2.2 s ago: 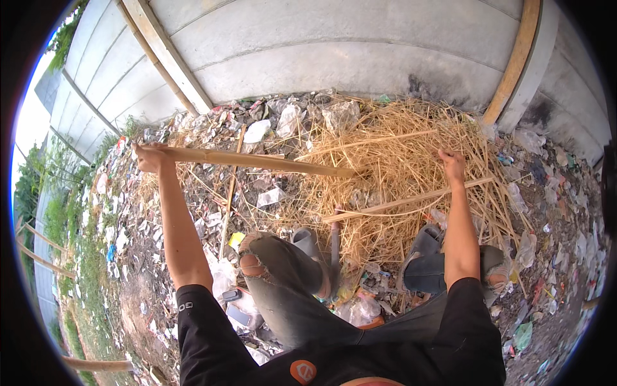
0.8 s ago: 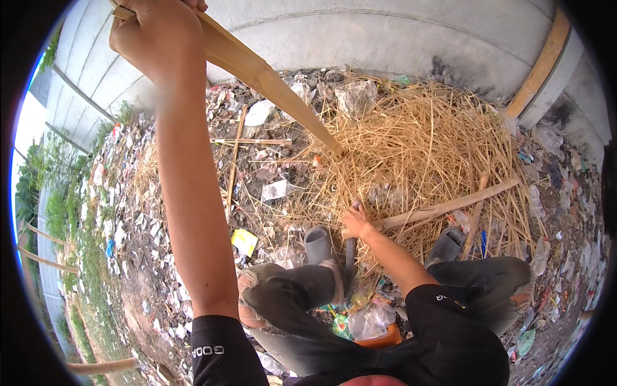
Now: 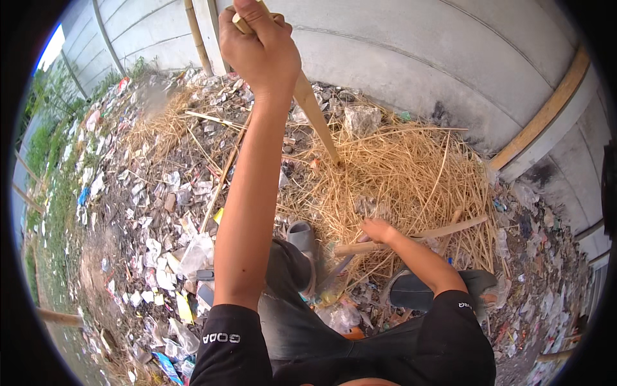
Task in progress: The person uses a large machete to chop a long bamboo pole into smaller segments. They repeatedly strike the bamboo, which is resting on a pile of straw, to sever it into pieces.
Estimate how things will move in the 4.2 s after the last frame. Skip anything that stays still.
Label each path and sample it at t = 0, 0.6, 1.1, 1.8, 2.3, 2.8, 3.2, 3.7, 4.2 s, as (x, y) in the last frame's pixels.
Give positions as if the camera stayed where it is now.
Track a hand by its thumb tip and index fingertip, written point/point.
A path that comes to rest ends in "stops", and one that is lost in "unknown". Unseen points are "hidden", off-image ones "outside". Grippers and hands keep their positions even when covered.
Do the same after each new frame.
long split bamboo pole: (307, 101) (302, 116) (299, 126) (292, 104) (277, 102) (254, 110) (237, 133) (229, 171) (317, 100)
machete with wooden handle: (343, 262) (465, 138) (411, 129) (372, 135) (325, 222) (361, 141) (339, 195) (365, 175) (404, 141)
left hand: (236, 1)/(260, 16) outside outside outside outside outside (114, 41)/(133, 44) (61, 125)/(90, 113) outside
right hand: (363, 235)/(361, 229) (490, 186)/(498, 174) (368, 192)/(374, 196) (341, 190)/(336, 198) (326, 237)/(327, 255) (333, 206)/(326, 214) (325, 222)/(324, 237) (333, 207)/(331, 216) (360, 188)/(364, 204)

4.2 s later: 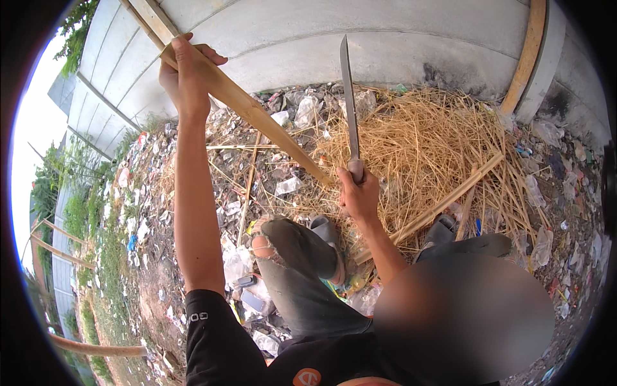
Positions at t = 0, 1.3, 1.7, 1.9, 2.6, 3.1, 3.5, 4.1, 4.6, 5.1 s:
long split bamboo pole: (255, 114) (282, 116) (281, 120) (282, 119) (296, 93) (315, 88) (295, 61) (277, 87) (293, 48) (275, 88)
machete with wooden handle: (351, 116) (250, 73) (247, 73) (243, 75) (269, 68) (303, 39) outside (294, 30) hidden (294, 42)
left hand: (175, 43)/(188, 42) (264, 50)/(282, 67) (260, 51)/(278, 69) (261, 52)/(278, 69) (316, 135)/(308, 131) (324, 135)/(318, 131) (314, 104)/(304, 107) (316, 159)/(293, 138) (300, 87)/(297, 96) (312, 151)/(294, 136)
right hand: (342, 169)/(350, 183) (294, 176)/(297, 122) (288, 177)/(295, 122) (286, 179)/(293, 123) (306, 163)/(322, 150) (339, 115)/(359, 137) outside/(398, 42) (331, 86)/(351, 115) unknown

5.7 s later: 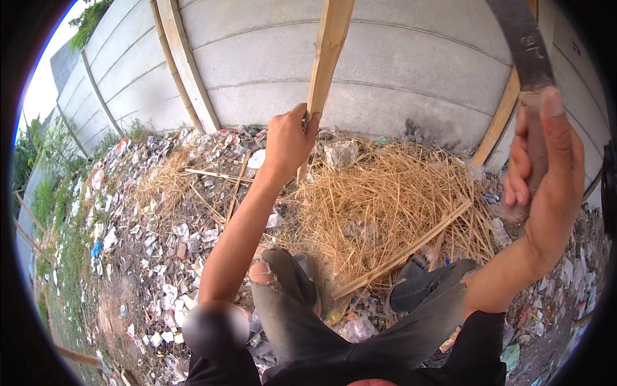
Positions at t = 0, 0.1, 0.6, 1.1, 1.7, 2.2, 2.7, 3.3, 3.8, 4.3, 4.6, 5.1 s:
long split bamboo pole: (320, 87) (330, 83) (324, 126) (316, 132) (282, 106) (316, 133) (290, 135) (325, 132) (321, 130) (330, 134) (333, 142) (350, 145)
machete with wooden handle: (528, 53) (583, 117) (368, 100) (361, 117) (354, 87) (370, 74) (335, 128) (384, 133) (405, 147) (441, 125) (451, 105) (434, 134)
left hand: (315, 118)/(308, 119) (329, 105)/(320, 108) (314, 170)/(294, 151) (319, 162)/(313, 163) (293, 142)/(286, 142) (324, 145)/(301, 131) (223, 79)/(231, 70) (313, 22)/(319, 13) outside/(341, 3) outside/(357, 8) outside/(348, 7) (326, 161)/(309, 143)
right hand: (536, 95)/(507, 138) (560, 95)/(525, 128) (390, 153)/(395, 175) (397, 170)/(394, 201) (396, 150)/(411, 172) (435, 88)/(441, 96) (374, 173)/(392, 178) (429, 197)/(433, 178) (470, 211)/(474, 181) (522, 173)/(531, 139) (526, 141)/(525, 115) (474, 191)/(474, 178)

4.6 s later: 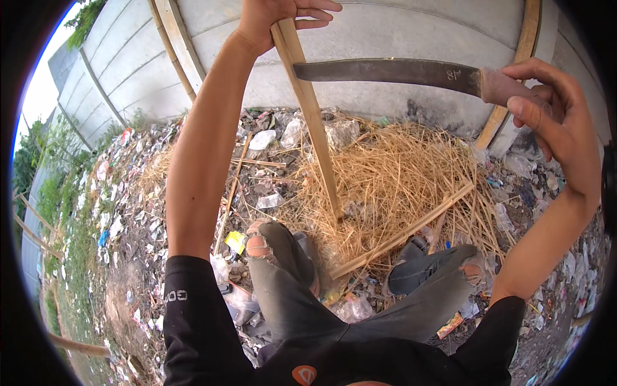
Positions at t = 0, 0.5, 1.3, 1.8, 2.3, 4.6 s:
long split bamboo pole: (311, 116) (337, 121) (323, 140) (337, 132) (350, 129) (323, 140)
machete with wooden handle: (429, 74) (422, 108) (387, 104) (391, 128) (400, 142) (327, 51)
left hand: outside (316, 139)/(301, 122) (243, 273)/(240, 264) (338, 107)/(314, 90) (349, 99)/(348, 93) (313, 133)/(315, 130)
right hand: (513, 109)/(513, 84) (464, 166)/(466, 154) (417, 170)/(422, 158) (408, 205)/(410, 208) (412, 229)/(421, 231) unknown

